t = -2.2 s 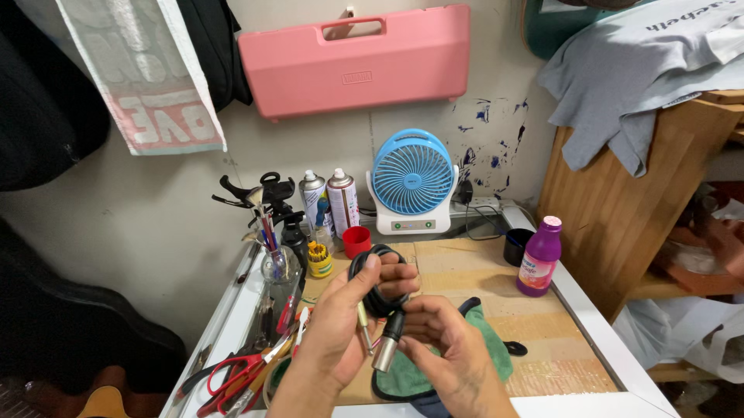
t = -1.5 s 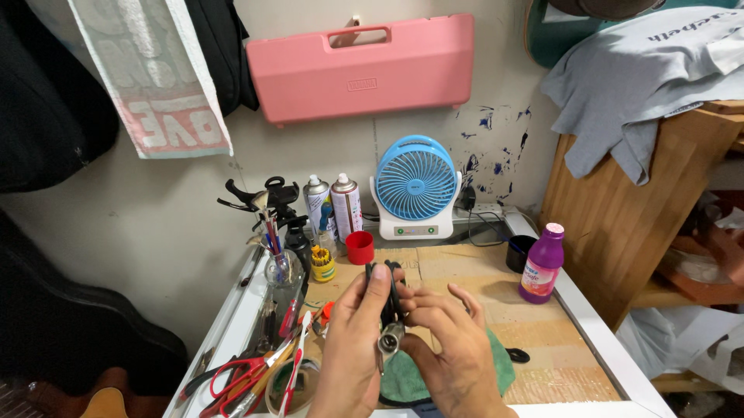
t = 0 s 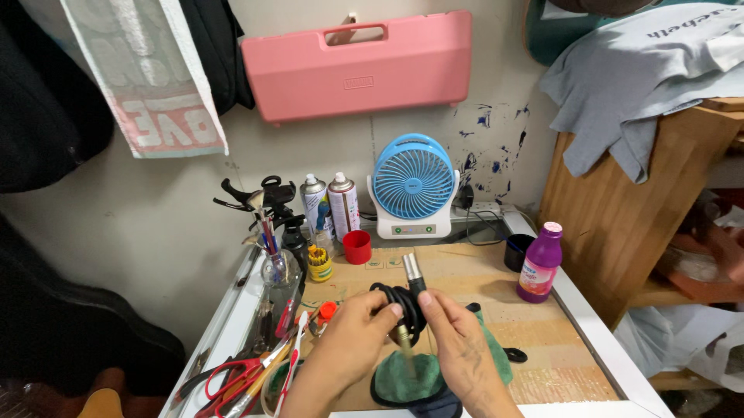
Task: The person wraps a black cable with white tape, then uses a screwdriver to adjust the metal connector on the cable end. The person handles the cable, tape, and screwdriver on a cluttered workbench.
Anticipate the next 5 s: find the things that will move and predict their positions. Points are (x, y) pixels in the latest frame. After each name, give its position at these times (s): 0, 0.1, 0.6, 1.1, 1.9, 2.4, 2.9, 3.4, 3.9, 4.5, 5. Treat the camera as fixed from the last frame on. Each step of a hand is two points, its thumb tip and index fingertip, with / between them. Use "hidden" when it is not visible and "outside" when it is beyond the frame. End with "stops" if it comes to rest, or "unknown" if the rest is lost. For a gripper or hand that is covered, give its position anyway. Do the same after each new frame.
coiled black audio cable: (401, 307) (404, 313) (408, 301) (426, 308) (426, 312) (417, 307) (430, 312) (437, 333) (439, 324) (436, 321) (420, 332)
left hand: (399, 308)/(400, 320) (392, 306)/(387, 312) (417, 324)/(414, 314) (395, 293)/(396, 291) (396, 270)/(409, 282) (390, 288)/(394, 269) (452, 349)/(414, 271) (432, 341)/(413, 281) (426, 336)/(415, 295) (422, 329)/(416, 292) (422, 317)/(427, 304)
right hand: (427, 301)/(412, 301) (424, 300)/(409, 300) (423, 307)/(408, 292) (446, 288)/(431, 289) (442, 291)/(423, 289) (434, 296)/(409, 288) (438, 308)/(420, 290) (446, 333)/(418, 300) (440, 333)/(431, 303) (435, 324)/(428, 310) (429, 329)/(417, 309)

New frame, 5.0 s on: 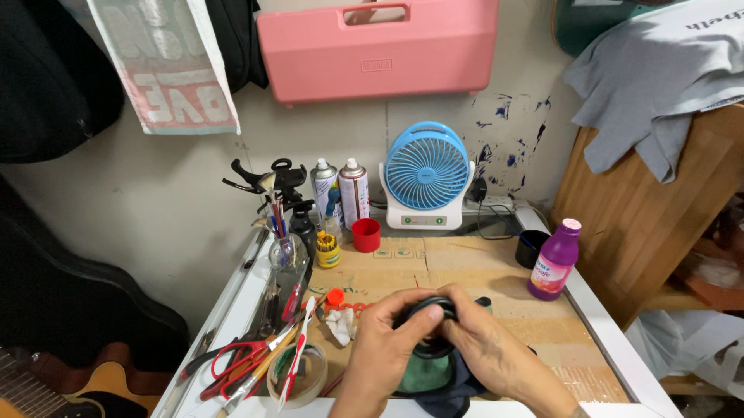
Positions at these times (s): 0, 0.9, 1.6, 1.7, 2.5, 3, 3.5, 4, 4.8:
coiled black audio cable: (431, 324) (442, 310) (457, 302) (459, 304) (458, 321) (466, 319) (467, 312) (449, 311) (435, 310)
roll of white masking tape: (298, 373) (298, 373) (312, 347) (309, 332) (401, 328) (409, 333) (411, 326) (389, 343) (384, 359)
left hand: (436, 309)/(440, 295) (433, 291)/(425, 278) (318, 361)/(300, 363) (311, 346)/(302, 350) (412, 379)/(401, 350) (414, 383)/(398, 360) (422, 355)/(395, 343) (408, 340)/(390, 358) (379, 364)/(382, 356)
right hand: (440, 321)/(428, 300) (455, 289)/(435, 288) (469, 285)/(453, 276) (468, 285)/(452, 277) (448, 309)/(432, 298) (444, 308)/(437, 306) (454, 291)/(449, 294) (431, 295)/(437, 292) (417, 296)/(417, 298)

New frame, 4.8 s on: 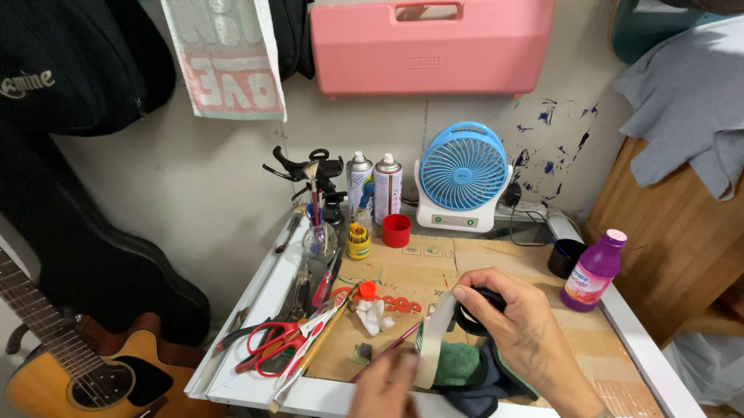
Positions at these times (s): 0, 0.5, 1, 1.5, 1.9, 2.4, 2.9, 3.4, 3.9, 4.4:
coiled black audio cable: (479, 311) (473, 310) (472, 308) (472, 313) (472, 313) (472, 313) (478, 309) (500, 297) (488, 303) (489, 314)
roll of white masking tape: (425, 354) (424, 355) (430, 354) (431, 358) (435, 357) (434, 358) (397, 343) stops
red-handled scissors: (282, 341) (293, 340) (262, 326) (375, 342) (385, 339) (386, 336) (382, 342) (313, 347) (295, 349) (291, 346)
strip of white tape: hidden hidden hidden hidden hidden hidden (439, 320) (461, 304) (450, 312) (450, 319)
left hand: (411, 360)/(412, 354) (270, 349)/(287, 328) (240, 331)/(255, 309) (351, 351)/(372, 313) (360, 349)/(384, 318) (357, 347)/(384, 319) (358, 351)/(382, 321) (301, 365)/(309, 330) (291, 351)/(288, 335) (458, 301)/(448, 300)
right hand: (462, 295)/(460, 298) (454, 292)/(452, 296) (456, 293)/(451, 294) (454, 297)/(453, 299) (455, 299)/(457, 299) (457, 296)/(457, 297) (461, 291)/(458, 292) (489, 271)/(483, 273) (474, 280)/(468, 282) (475, 290)/(468, 293)

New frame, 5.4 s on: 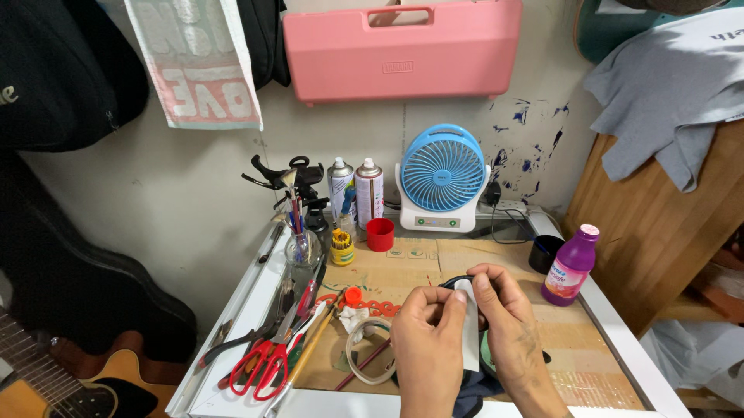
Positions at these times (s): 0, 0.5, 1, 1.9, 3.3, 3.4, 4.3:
coiled black audio cable: (460, 304) (462, 312) (464, 305) (460, 304) (442, 309) (442, 311) (440, 304)
strip of white tape: (468, 323) (461, 279) (457, 254) (450, 253) (428, 267) (426, 270) (435, 278)
left hand: (459, 293)/(455, 302) (461, 271)/(430, 232) (463, 270)/(423, 207) (460, 271)/(421, 209) (430, 256)/(418, 234) (426, 257)/(420, 238) (434, 261)/(423, 249)
right hand: (481, 278)/(471, 275) (486, 273)/(469, 276) (484, 264)/(463, 269) (481, 263)/(456, 268) (447, 288)/(447, 274) (444, 293)/(447, 276) (434, 284)/(436, 267)

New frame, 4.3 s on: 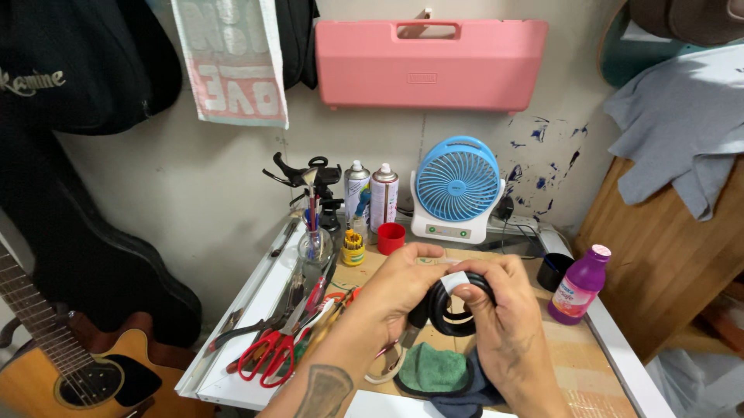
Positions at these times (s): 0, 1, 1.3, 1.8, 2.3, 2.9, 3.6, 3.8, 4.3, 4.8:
coiled black audio cable: (457, 304) (475, 276) (474, 277) (477, 280) (487, 280) (486, 279) (479, 296) (476, 301) (470, 307) (459, 316)
strip of white tape: (453, 279) (471, 256) (471, 257) (476, 256) (479, 253) (476, 253) (472, 262) (473, 276) (465, 280) (458, 287)
left hand: (453, 262)/(441, 251) (460, 279)/(455, 237) (463, 277)/(459, 236) (468, 278)/(450, 244) (496, 307)/(480, 277) (485, 297)/(479, 277) (471, 293)/(475, 276) (469, 288)/(468, 276) (462, 272)/(453, 267) (454, 280)/(455, 276)
right hand: (454, 283)/(457, 268) (475, 259)/(470, 253) (476, 257)/(477, 251) (484, 257)/(475, 255) (493, 256)/(477, 260) (487, 254)/(474, 256) (486, 259)/(481, 262) (483, 265)/(478, 270) (481, 270)/(468, 284) (475, 276)/(461, 291)

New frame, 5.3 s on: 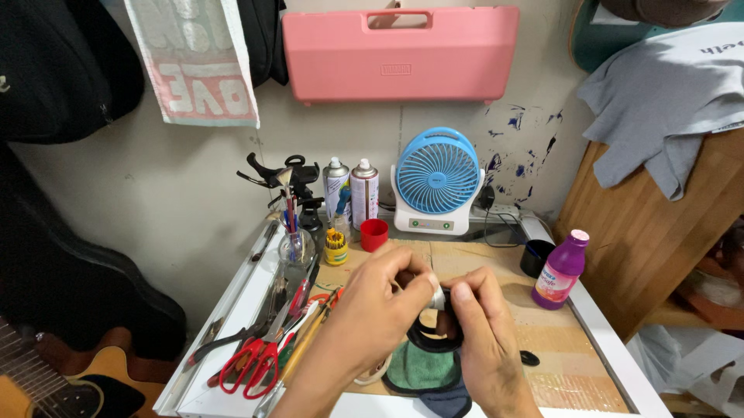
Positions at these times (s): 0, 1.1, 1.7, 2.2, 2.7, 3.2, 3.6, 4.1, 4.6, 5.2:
coiled black audio cable: (436, 322) (459, 344) (469, 318) (453, 307) (466, 314) (462, 309) (475, 307) (585, 312) (488, 256) (460, 258)
strip of white tape: (436, 297) (468, 336) (469, 302) (448, 284) (456, 292) (452, 288) (469, 285) (577, 293) (485, 245) (461, 248)
left hand: (432, 280)/(424, 283) (467, 305)/(464, 315) (455, 298)/(462, 301) (448, 303)/(448, 301) (442, 300)/(465, 296) (422, 288)/(453, 293) (435, 285)/(465, 281) (484, 307)/(481, 304) (454, 317)/(461, 315) (423, 318)/(438, 314)
right hand: (463, 288)/(449, 298) (497, 303)/(488, 306) (499, 283)/(487, 289) (484, 286)/(468, 276) (505, 294)/(480, 272) (517, 303)/(490, 285) (498, 314)/(494, 289) (610, 324)/(602, 299) (503, 260)/(506, 245) (468, 258)/(484, 252)

